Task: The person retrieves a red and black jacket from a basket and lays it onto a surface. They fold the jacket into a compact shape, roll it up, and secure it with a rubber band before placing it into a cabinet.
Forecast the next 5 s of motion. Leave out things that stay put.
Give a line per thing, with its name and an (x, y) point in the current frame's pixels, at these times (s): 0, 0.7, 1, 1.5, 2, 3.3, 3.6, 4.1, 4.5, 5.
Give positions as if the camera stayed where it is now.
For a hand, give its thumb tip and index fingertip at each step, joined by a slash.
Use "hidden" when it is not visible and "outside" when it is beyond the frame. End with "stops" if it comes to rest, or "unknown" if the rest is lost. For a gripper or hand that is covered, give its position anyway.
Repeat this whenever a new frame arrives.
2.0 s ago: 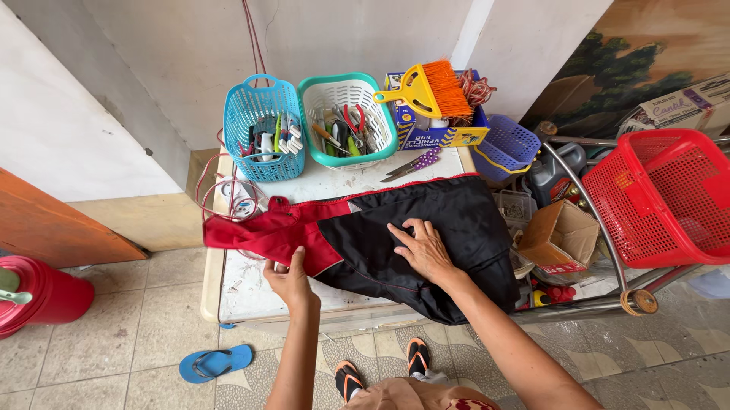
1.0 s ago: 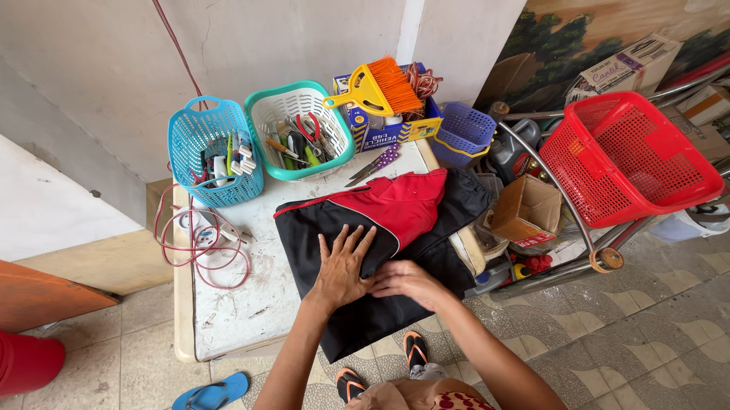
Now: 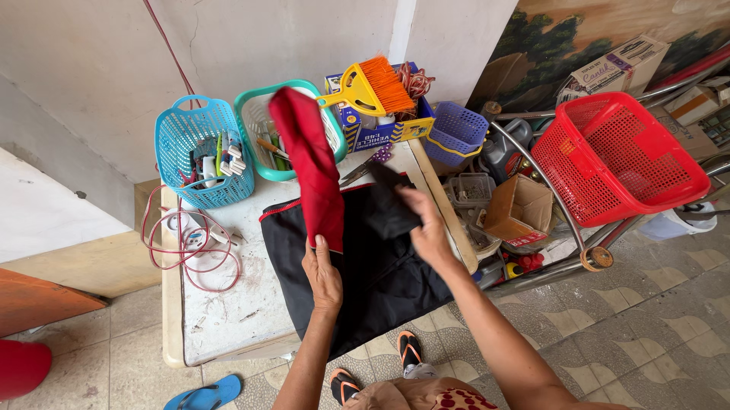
red and black jacket: (359, 245) (352, 246) (352, 247) (362, 245) (345, 249) (359, 259) (365, 249) (367, 247) (368, 251) (360, 250)
left hand: (320, 234)/(326, 221) (302, 244)/(298, 225) (305, 243)/(300, 223) (330, 233)/(317, 215) (295, 259)/(288, 244) (334, 258)/(345, 249) (360, 283)/(374, 257) (367, 283)/(377, 264) (344, 297)/(379, 304) (334, 290)/(354, 290)
right hand: (413, 225)/(405, 194) (463, 198)/(450, 203) (413, 209)/(425, 192) (462, 198)/(458, 195) (412, 235)/(404, 212) (424, 265)/(433, 246) (416, 320)/(429, 318) (387, 298)/(418, 288) (391, 323)/(442, 317) (322, 370)/(362, 329)

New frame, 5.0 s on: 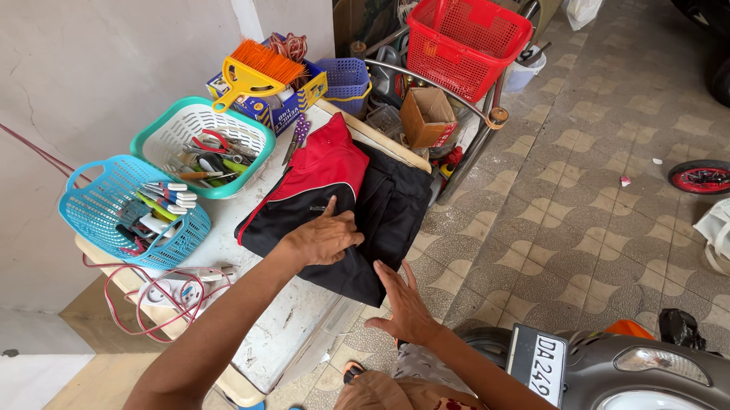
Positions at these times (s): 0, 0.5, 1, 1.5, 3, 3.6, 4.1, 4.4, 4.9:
red and black jacket: (336, 207) (339, 207) (328, 209) (328, 205) (322, 205) (322, 202) (319, 202) (326, 201) (333, 204)
left hand: (337, 253)/(352, 243) (333, 266)/(326, 243) (335, 273)/(355, 236) (335, 273)/(353, 245) (350, 215)/(317, 191) (370, 226)/(349, 191) (363, 228)/(358, 205) (356, 223)/(362, 206) (343, 292)/(369, 231)
right hand: (369, 316)/(379, 263) (374, 241)/(378, 231) (364, 240)/(365, 221) (404, 227)/(390, 223) (366, 230)/(374, 193) (368, 210)/(367, 179) (366, 193)/(370, 169) (331, 290)/(333, 244) (396, 266)/(370, 242)

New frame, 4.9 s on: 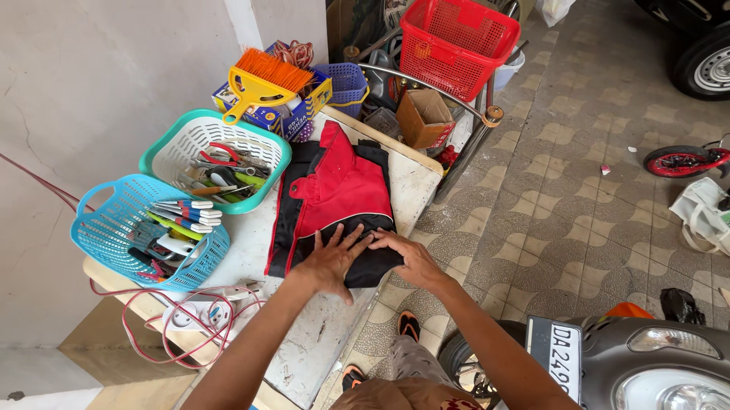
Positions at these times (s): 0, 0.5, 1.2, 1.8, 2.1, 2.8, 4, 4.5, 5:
left hand: (352, 298)/(371, 234) (358, 299)/(365, 237) (354, 294)/(366, 241) (346, 245)/(331, 221) (296, 242)/(280, 224) (326, 240)/(314, 227) (341, 236)/(314, 212) (343, 254)/(295, 208) (311, 240)/(273, 207)
right hand: (401, 266)/(374, 245) (410, 250)/(401, 233) (374, 253)/(386, 229) (374, 251)/(383, 239) (377, 266)/(376, 253) (370, 233)/(374, 217) (357, 270)/(362, 238) (369, 210)/(367, 197) (368, 278)/(340, 244)

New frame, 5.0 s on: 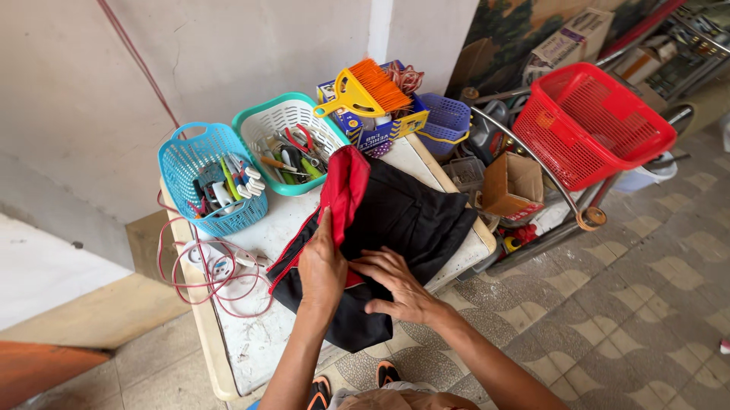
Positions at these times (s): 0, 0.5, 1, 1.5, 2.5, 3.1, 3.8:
red and black jacket: (365, 239) (329, 271) (294, 291) (302, 287) (350, 230) (351, 231) (340, 228)
left hand: (334, 247)/(317, 203) (206, 332)/(186, 299) (192, 396)/(174, 392) (267, 397)/(224, 391) (385, 303)/(351, 236) (366, 270)/(369, 238) (314, 316)/(348, 260)
right hand: (366, 308)/(358, 264) (432, 247)/(408, 243) (348, 219)/(342, 208) (344, 279)/(343, 225) (360, 252)/(352, 233) (403, 236)/(405, 214) (381, 250)/(373, 237)

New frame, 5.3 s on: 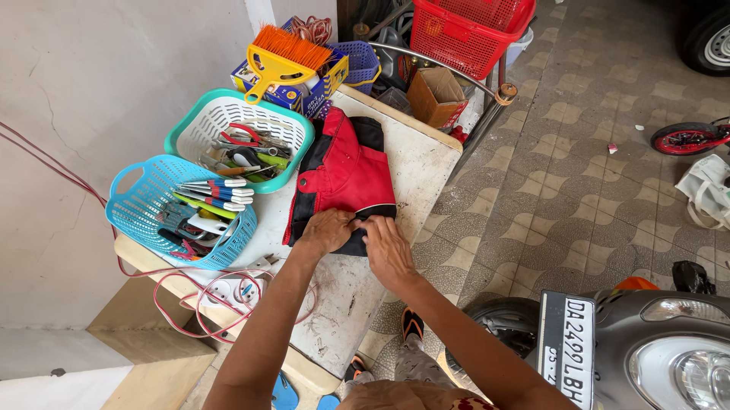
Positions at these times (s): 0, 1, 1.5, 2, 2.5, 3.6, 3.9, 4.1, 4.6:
red and black jacket: (342, 186) (340, 182) (337, 186) (339, 172) (340, 172) (337, 170) (340, 170) stops
left hand: (359, 221)/(351, 221) (368, 246)/(357, 219) (370, 244)/(357, 222) (375, 204)/(362, 204) (366, 196)/(362, 200) (363, 179)/(358, 178) (364, 167)/(356, 179) (370, 158)/(362, 167) (365, 159)/(358, 173)
right hand: (365, 237)/(366, 222) (382, 210)/(384, 200) (367, 211)/(365, 206) (381, 213)/(379, 189) (371, 228)/(376, 204) (370, 176)/(366, 159) (368, 212)/(373, 168) (381, 204)/(380, 171) (385, 192)/(376, 153)

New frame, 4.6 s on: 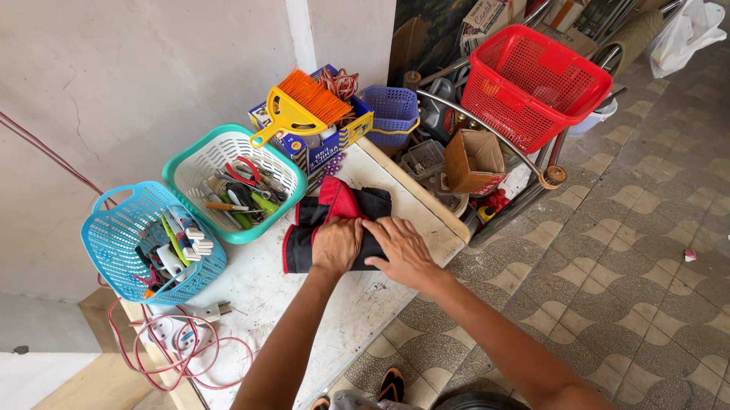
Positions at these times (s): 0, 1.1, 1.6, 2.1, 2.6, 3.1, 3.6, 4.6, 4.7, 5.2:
red and black jacket: (336, 231) (344, 233) (357, 215) (393, 193) (448, 175) (459, 167) (443, 193) (453, 210) (457, 208) (508, 196)
left hand: (361, 223)/(353, 235) (375, 208)/(367, 212) (357, 243)/(349, 239) (389, 198)/(381, 195) (462, 177)/(448, 167) (474, 189)/(428, 145) (455, 217)/(449, 139) (455, 191)/(455, 168) (463, 186)/(462, 167) (518, 176)/(507, 164)
right hand: (370, 265)/(370, 224) (373, 272)/(385, 215) (382, 248)/(398, 217) (412, 224)/(402, 208) (472, 203)/(441, 197) (491, 183)/(472, 142) (454, 217)/(462, 171) (468, 224)/(443, 207) (473, 220)/(447, 206) (512, 194)/(521, 172)

